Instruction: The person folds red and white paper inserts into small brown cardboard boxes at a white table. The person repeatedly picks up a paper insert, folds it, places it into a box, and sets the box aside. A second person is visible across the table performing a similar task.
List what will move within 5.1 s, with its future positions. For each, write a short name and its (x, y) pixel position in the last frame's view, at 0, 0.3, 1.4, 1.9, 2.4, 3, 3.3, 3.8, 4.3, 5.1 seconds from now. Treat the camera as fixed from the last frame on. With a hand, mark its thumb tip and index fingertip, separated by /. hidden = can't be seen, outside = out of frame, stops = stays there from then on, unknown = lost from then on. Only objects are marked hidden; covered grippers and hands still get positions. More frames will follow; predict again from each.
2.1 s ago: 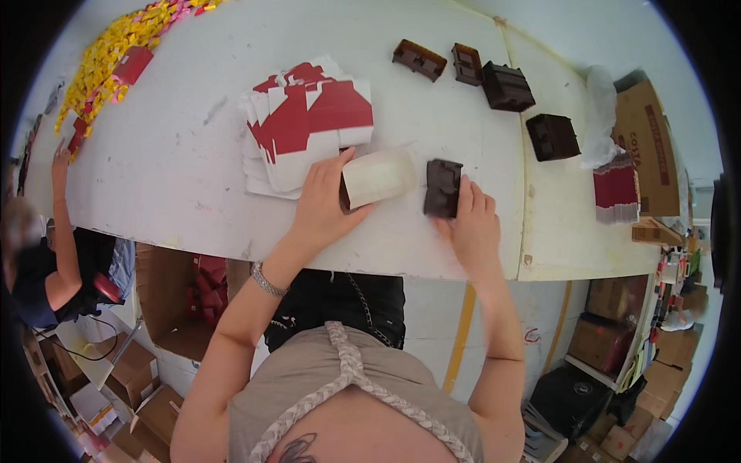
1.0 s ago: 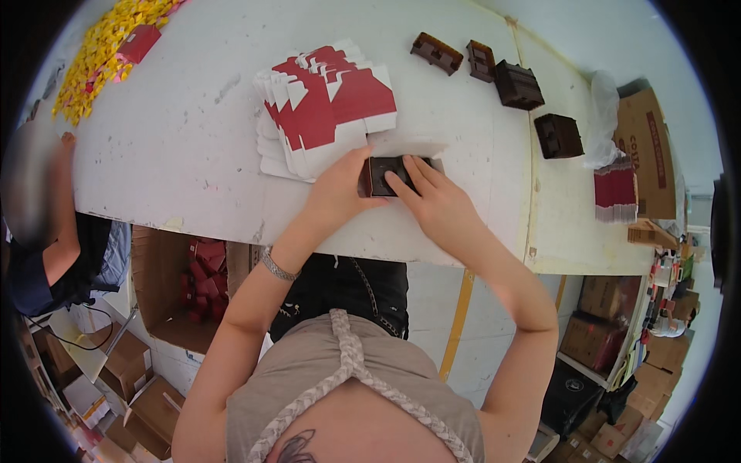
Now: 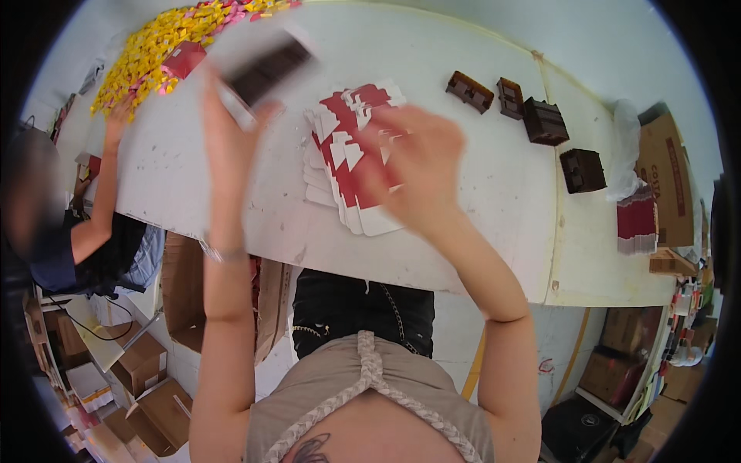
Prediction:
red and white paper box: (266, 71) (198, 58) (198, 58) (198, 58) (198, 58) (198, 58) (198, 58) (198, 58) hidden hidden
brown plastic tray: (269, 69) (198, 62) (198, 62) (198, 62) (198, 62) (198, 62) (198, 62) (198, 62) hidden hidden
red and white paper box: (376, 179) (396, 174) (399, 234) (393, 253) (388, 257) (419, 253) (435, 252) (428, 280) (437, 242) (420, 209)
left hand: (274, 105)/(212, 66) (338, 159)/(300, 110) (367, 190)/(378, 176) (394, 214)/(391, 228) (395, 228)/(387, 218) (420, 295)/(417, 248) (443, 300)/(449, 238) (431, 343)/(434, 296) (440, 285)/(427, 202) (412, 235)/(411, 185)
right hand: (361, 167)/(374, 119) (426, 164)/(443, 153) (440, 210)/(430, 212) (414, 241)/(408, 248) (413, 238)/(410, 212) (416, 283)/(422, 247) (414, 294)/(426, 246) (396, 279)/(404, 247) (408, 242)/(414, 215) (466, 103)/(474, 83)

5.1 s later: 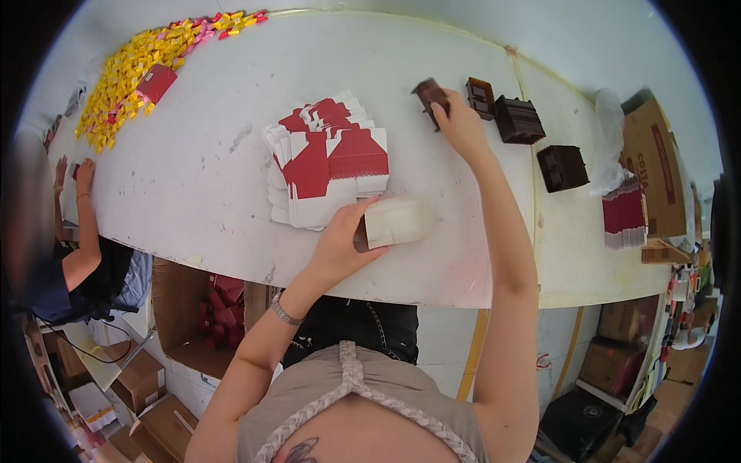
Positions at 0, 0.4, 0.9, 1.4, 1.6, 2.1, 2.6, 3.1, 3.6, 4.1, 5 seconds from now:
red and white paper box: (390, 222) (401, 211) (391, 203) (402, 208) (404, 213) (191, 76) (115, 151) stops
brown plastic tray: (432, 102) (444, 189) (387, 216) (399, 215) (401, 217) (192, 75) (113, 151) stops
red and white paper box: (336, 162) (336, 162) (336, 162) (336, 162) (336, 162) (336, 162) (370, 160) (359, 293) (361, 344) (372, 316) (391, 319)
left hand: (382, 249)/(377, 199) (388, 240)/(377, 196) (387, 241)/(375, 193) (390, 243)/(377, 192) (389, 241)/(375, 193) (213, 111)/(132, 114) (341, 180)/(311, 145) (320, 277)/(330, 231) (346, 320)/(351, 306) (378, 324)/(378, 299) (382, 368)/(388, 326)
right hand: (436, 108)/(444, 86) (449, 203)/(446, 172) (404, 230)/(391, 210) (430, 232)/(419, 217) (426, 254)/(418, 234) (385, 177)/(403, 152) (403, 166)/(423, 154) (371, 300)/(388, 256) (378, 328)/(375, 318) (402, 289)/(391, 270) (370, 310)/(372, 281)

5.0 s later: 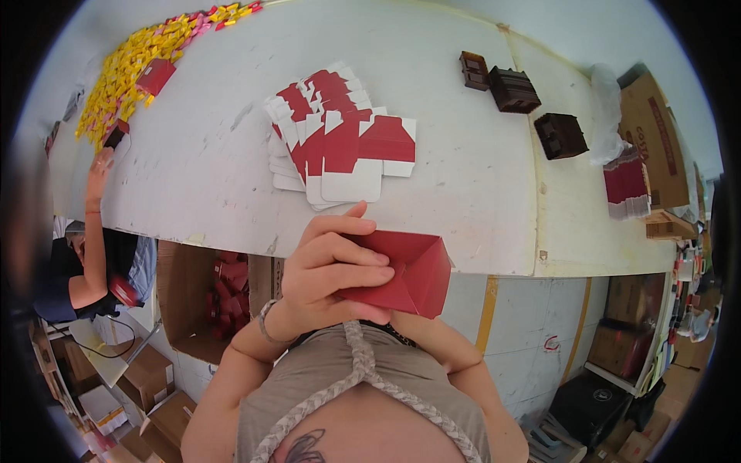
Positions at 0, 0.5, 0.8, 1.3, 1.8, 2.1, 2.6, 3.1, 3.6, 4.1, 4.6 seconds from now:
red and white paper box: (394, 273) (402, 255) (390, 205) (404, 194) (411, 191) (415, 195) (418, 197) (309, 118) (160, 89) stops
brown plastic tray: (474, 71) (474, 71) (474, 71) (483, 138) (468, 215) (427, 194) (415, 196) (313, 111) (162, 71) hidden hidden
stack of brown plastic trays: (514, 90) (514, 90) (514, 90) (514, 90) (514, 90) (514, 90) (514, 90) (514, 90) (485, 94) (471, 148) (457, 152)
left hand: (386, 323)/(389, 274) (407, 275)/(387, 217) (401, 225)/(387, 170) (397, 217)/(381, 176) (398, 217)/(384, 172) (404, 226)/(390, 177) (404, 225)/(390, 180) (311, 156)/(263, 120) (415, 109)/(396, 59) (478, 150)/(469, 114) (472, 145)/(455, 106)
right hand: (372, 270)/(373, 240) (387, 257)/(394, 237) (419, 183)/(424, 179) (502, 135)/(495, 120) (480, 233)/(481, 201) (452, 215)/(447, 186) (446, 212)/(438, 194) (460, 160)/(451, 148) (486, 119)/(485, 90) (478, 161)/(482, 159) (490, 146)/(485, 146)

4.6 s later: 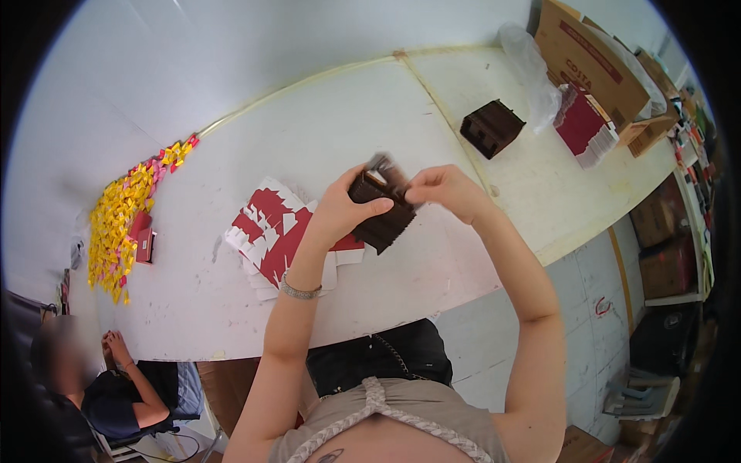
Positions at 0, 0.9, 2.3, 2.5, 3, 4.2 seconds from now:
stack of brown plastic trays: (381, 213) (383, 213) (351, 210) (354, 203) (358, 213) (358, 213)
brown plastic tray: hidden hidden (369, 172) (372, 146) stops
brown plastic tray: hidden hidden hidden hidden (379, 169) (429, 119)
left hand: (390, 201)/(369, 169) (398, 208)/(378, 153) (370, 200)/(347, 162) (370, 199)/(342, 159) (364, 209)/(346, 165) (365, 214)/(351, 162)
right hand: (412, 189)/(409, 189) (410, 204)/(418, 201) (406, 188)/(411, 179) (384, 212)/(387, 195) (394, 200)/(398, 188) (374, 226)/(377, 215)

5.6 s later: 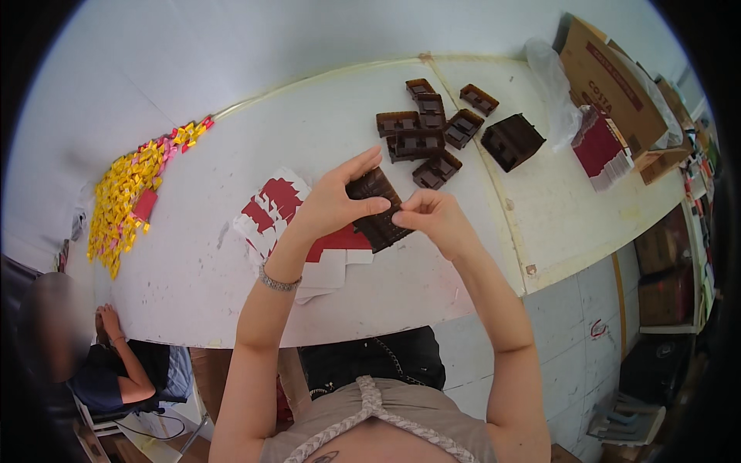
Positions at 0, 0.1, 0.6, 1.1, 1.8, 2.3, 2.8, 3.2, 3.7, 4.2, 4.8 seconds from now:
stack of brown plastic trays: (379, 208) (368, 208) (373, 202) (372, 199) (374, 202) (374, 199) (373, 199) (375, 199) (368, 195) (369, 174) (358, 173)
brown plastic tray: hidden (397, 181) (426, 144) (492, 192) stops
left hand: (385, 204)/(374, 149) (379, 199)/(367, 145) (378, 187)/(362, 147) (383, 192)/(366, 139) (383, 201)/(374, 145) (387, 198)/(374, 141) (381, 194)/(367, 138) (381, 195)/(369, 139) (375, 177)/(357, 134) (380, 187)/(368, 142) (379, 179)/(363, 138)
right hand: (398, 211)/(398, 211) (413, 192)/(413, 192) (434, 169)/(436, 167) (388, 214)/(394, 208) (389, 216)/(394, 212) (390, 218)/(392, 204) (406, 192)/(403, 193) (399, 194)/(399, 197) (408, 173)/(413, 165) (381, 204)/(393, 205) (381, 198)/(384, 190)

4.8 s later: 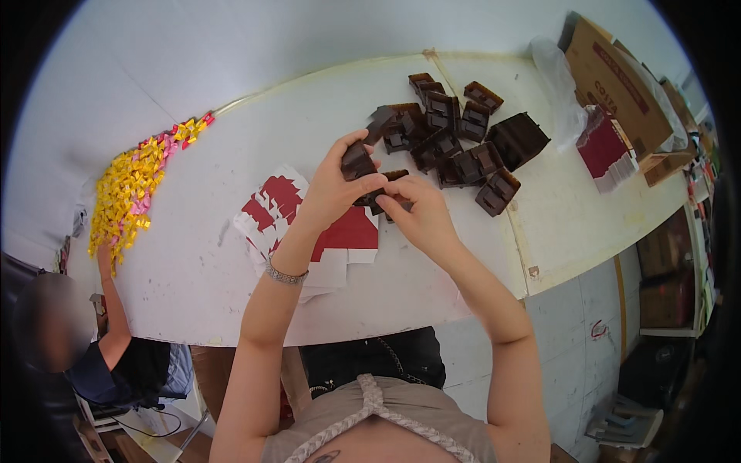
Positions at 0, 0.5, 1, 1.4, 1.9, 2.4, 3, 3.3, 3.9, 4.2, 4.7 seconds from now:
pile of flat red and white box blanks: (292, 229) (292, 229) (292, 229) (292, 229) (296, 232) (268, 205) stops
red and white paper box: hidden hidden hidden hidden (332, 240) (290, 201) (309, 283) (318, 334) (356, 384) (350, 362) (347, 351)
left hand: (382, 177)/(366, 135) (377, 176)/(361, 135) (383, 180)/(368, 140) (383, 177)/(368, 138) (356, 271)/(341, 227) (281, 227)/(262, 192) (276, 289)/(276, 249) (280, 325)/(288, 295) (336, 379)/(346, 373) (360, 375)/(345, 356) (346, 391)/(334, 361)
right hand: (384, 197)/(387, 188) (420, 163)/(426, 158) (387, 194)/(389, 194) (378, 199)/(381, 196) (381, 218)/(383, 188) (302, 201)/(308, 162) (314, 302)/(316, 247) (331, 334)/(347, 318) (360, 368)/(345, 343) (368, 319)/(349, 302) (345, 368)/(335, 346)

